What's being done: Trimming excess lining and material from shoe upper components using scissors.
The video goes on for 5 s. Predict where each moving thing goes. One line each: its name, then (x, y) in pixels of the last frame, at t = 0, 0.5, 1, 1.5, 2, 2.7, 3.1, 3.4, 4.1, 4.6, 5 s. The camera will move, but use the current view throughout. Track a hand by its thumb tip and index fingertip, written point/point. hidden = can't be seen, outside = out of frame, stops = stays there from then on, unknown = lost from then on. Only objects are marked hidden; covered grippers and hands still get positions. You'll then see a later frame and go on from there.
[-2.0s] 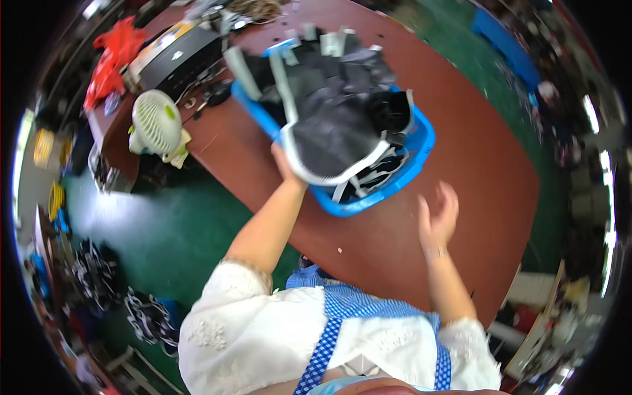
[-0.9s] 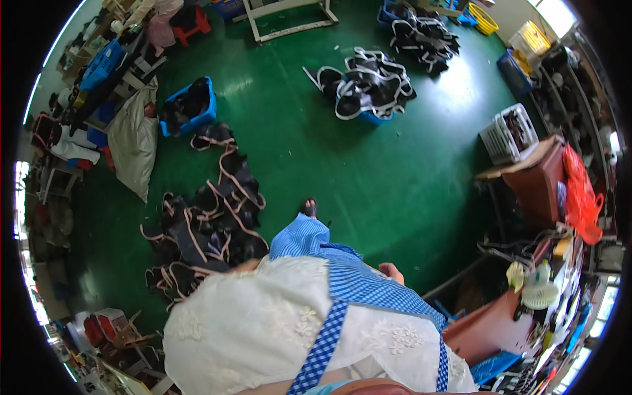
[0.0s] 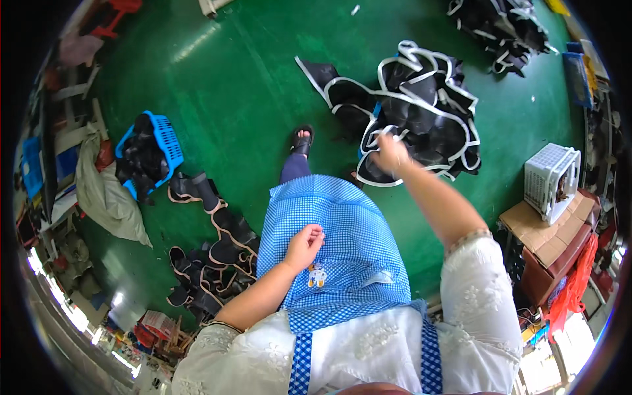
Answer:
black shoe upper with white edging: (425, 136) (423, 143) (249, 227) (382, 347) outside outside outside stops
black shoe upper with white edging: hidden hidden (326, 228) (351, 353) outside outside outside (386, 380) (381, 394) outside outside
left hand: (323, 237)/(322, 232) (306, 212)/(305, 212) (271, 231)/(295, 227) (357, 386)/(354, 381) outside outside outside (388, 384)/(391, 379) outside/(388, 391) outside/(387, 392) outside
right hand: (374, 157)/(380, 140) (330, 143)/(333, 141) (311, 297)/(308, 293) (339, 392)/(348, 381) outside outside outside (308, 394)/(305, 394) outside outside/(367, 394) outside

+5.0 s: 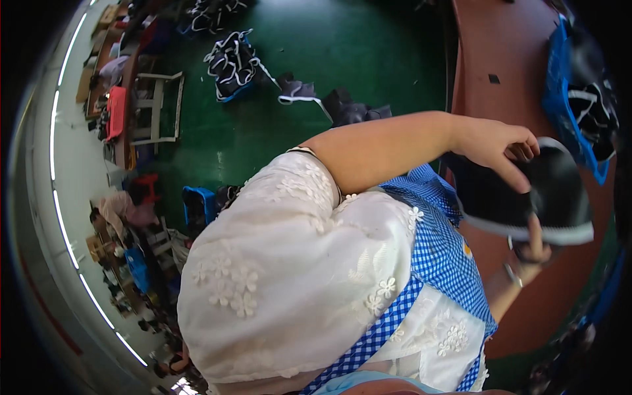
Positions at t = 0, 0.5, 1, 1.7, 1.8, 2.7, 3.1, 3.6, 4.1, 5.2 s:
black-handled scissors: (531, 242) (564, 328) (514, 238) (481, 211) (481, 206) (542, 265) (488, 243) (479, 212) (557, 346) (463, 226)
black shoe upper with white edging: (533, 193) (541, 265) (495, 199) (468, 167) (468, 167) (529, 224) (511, 229) stops
black shoe upper with white edging: hidden (434, 173) (423, 166) (420, 152) (418, 154) (439, 168) (446, 164) (453, 166) (552, 277) (506, 216)
black shoe upper with white edging: hidden hidden hidden hidden hidden hidden hidden hidden (443, 152) (443, 165)
left hand: (517, 192)/(529, 147) (432, 162)/(424, 160) (459, 151)/(447, 152) (458, 147)/(451, 145) (457, 147)/(450, 145) (443, 176)/(447, 165) (458, 169)/(456, 163) (464, 172)/(463, 164) (458, 142)/(481, 109) (457, 159)/(447, 156)
right hand: (533, 217)/(553, 200) (573, 309)/(580, 292) (514, 220)/(520, 216) (491, 203)/(466, 210) (488, 197)/(464, 206) (542, 248)/(542, 254) (494, 233)/(472, 236) (475, 200)/(464, 214) (572, 310)/(580, 294) (466, 215)/(447, 224)

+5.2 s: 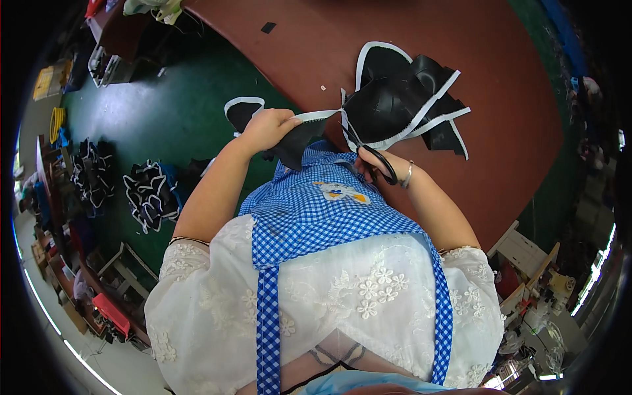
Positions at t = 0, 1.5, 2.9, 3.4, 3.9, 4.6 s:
black-handled scissors: (368, 155) (367, 155) (408, 150) (357, 131) (249, 151) (334, 14)
black shoe upper with white edging: (294, 138) (388, 97) hidden hidden hidden hidden
black shoe upper with white edging: hidden (286, 149) (388, 93) stops
black shoe upper with white edging: hidden hidden (282, 159) (280, 154) (177, 146) (167, 60)
left hand: (298, 122)/(293, 126) (314, 130)/(308, 140) (315, 123)/(313, 136) (310, 123)/(311, 137) (134, 174)/(134, 161) unknown
right hand: (358, 147)/(356, 168) (359, 150)/(362, 164) (393, 132)/(389, 145) (338, 130)/(345, 146) (220, 155)/(200, 131) outside

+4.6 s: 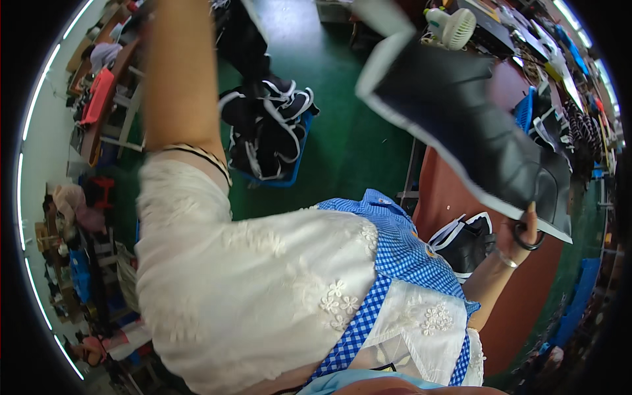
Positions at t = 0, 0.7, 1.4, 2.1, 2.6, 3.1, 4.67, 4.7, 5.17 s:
black-handled scissors: (529, 223) (549, 259) (452, 234) (467, 198) (528, 270) (438, 231) (434, 233) (434, 232) (456, 223)
black shoe upper with white edging: (469, 123) (532, 219) (480, 224) (480, 224) hidden hidden hidden hidden hidden
black shoe upper with white edging: hidden hidden (433, 192) (478, 177) (487, 241) (471, 230) hidden hidden hidden
black shoe upper with white edging: hidden hidden hidden hidden (439, 192) (434, 200) (490, 222) stops
black shoe upper with white edging: hidden hidden hidden hidden hidden hidden (426, 203) (427, 202) (438, 190)
left hand: outside (442, 208)/(453, 206) (443, 187)/(437, 190) (482, 160)/(484, 164) (437, 210)/(436, 213) (438, 202)/(434, 200) (429, 207)/(423, 207) (429, 207)/(424, 208) (448, 194)/(443, 191)
right hand: (532, 209)/(533, 192) (548, 246)/(563, 241) (454, 229)/(441, 233) (454, 188)/(466, 189) (527, 257)/(530, 255) (439, 227)/(427, 234) (434, 226)/(424, 236) (433, 225)/(424, 236) (454, 215)/(446, 224)

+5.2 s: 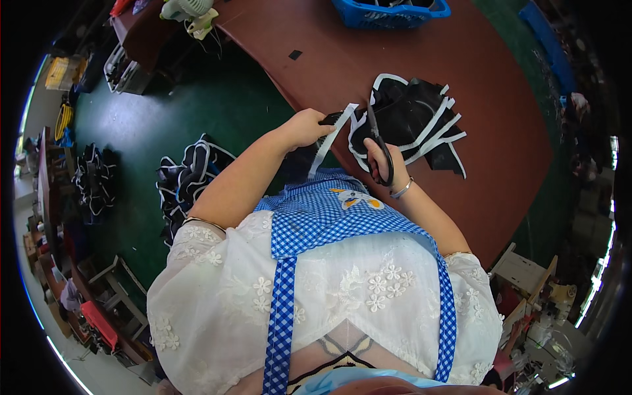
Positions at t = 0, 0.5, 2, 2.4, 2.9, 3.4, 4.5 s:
black-handled scissors: (378, 145) (533, 106) (560, 107) (466, 117) (376, 136) (565, 103) (374, 134)
black shoe upper with white edging: (314, 148) (412, 74) (393, 129) hidden hidden hidden hidden
black shoe upper with white edging: hidden hidden (474, 70) (401, 112) (401, 112) hidden hidden
black shoe upper with white edging: hidden hidden (308, 155) (315, 152) (312, 145) (427, 71) (416, 112)
left hand: (332, 130)/(327, 131) (220, 70)/(279, 16) (318, 166)/(326, 139) (325, 141)/(317, 134) (320, 135)/(313, 126) (267, 175)/(292, 125) (332, 96)/(335, 99)
right hand: (365, 142)/(370, 159) (465, 78)/(465, 47) (524, 70)/(517, 47) (457, 111)/(449, 120) (362, 140)/(370, 152) (497, 69)/(510, 52) (343, 152)/(351, 138)

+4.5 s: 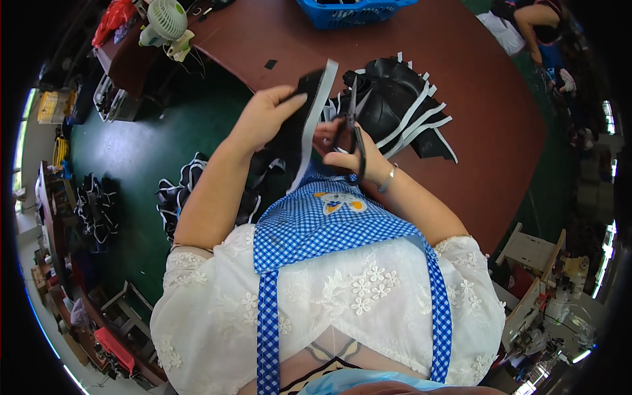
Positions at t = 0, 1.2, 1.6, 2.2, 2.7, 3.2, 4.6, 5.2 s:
black-handled scissors: (353, 130) (353, 144) (323, 87) (516, 41) (398, 155) (372, 137) (336, 176) (293, 117)
black shoe upper with white edging: (296, 128) (383, 103) (383, 103) hidden hidden hidden hidden hidden
black shoe upper with white edging: hidden (290, 160) (236, 127) (369, 87) (391, 105) (391, 105) hidden hidden
black shoe upper with white edging: hidden hidden hidden (250, 210) (301, 155) (285, 149) (353, 114) (353, 114)
black shoe upper with white edging: hidden hidden hidden hidden hidden hidden (258, 176) (250, 154)
left hand: (303, 98)/(308, 101) (310, 139)/(304, 146) (245, 44)/(248, 68) (265, 218)/(274, 188) (279, 145)/(283, 141) (260, 137)/(266, 128) (273, 152)/(272, 154) (212, 89)/(239, 120)
right hand: (322, 153)/(330, 138) (339, 145)/(343, 161) (294, 113)/(312, 93) outside (387, 143)/(382, 159) (358, 138)/(361, 153) (325, 171)/(328, 193) (273, 161)/(277, 122)

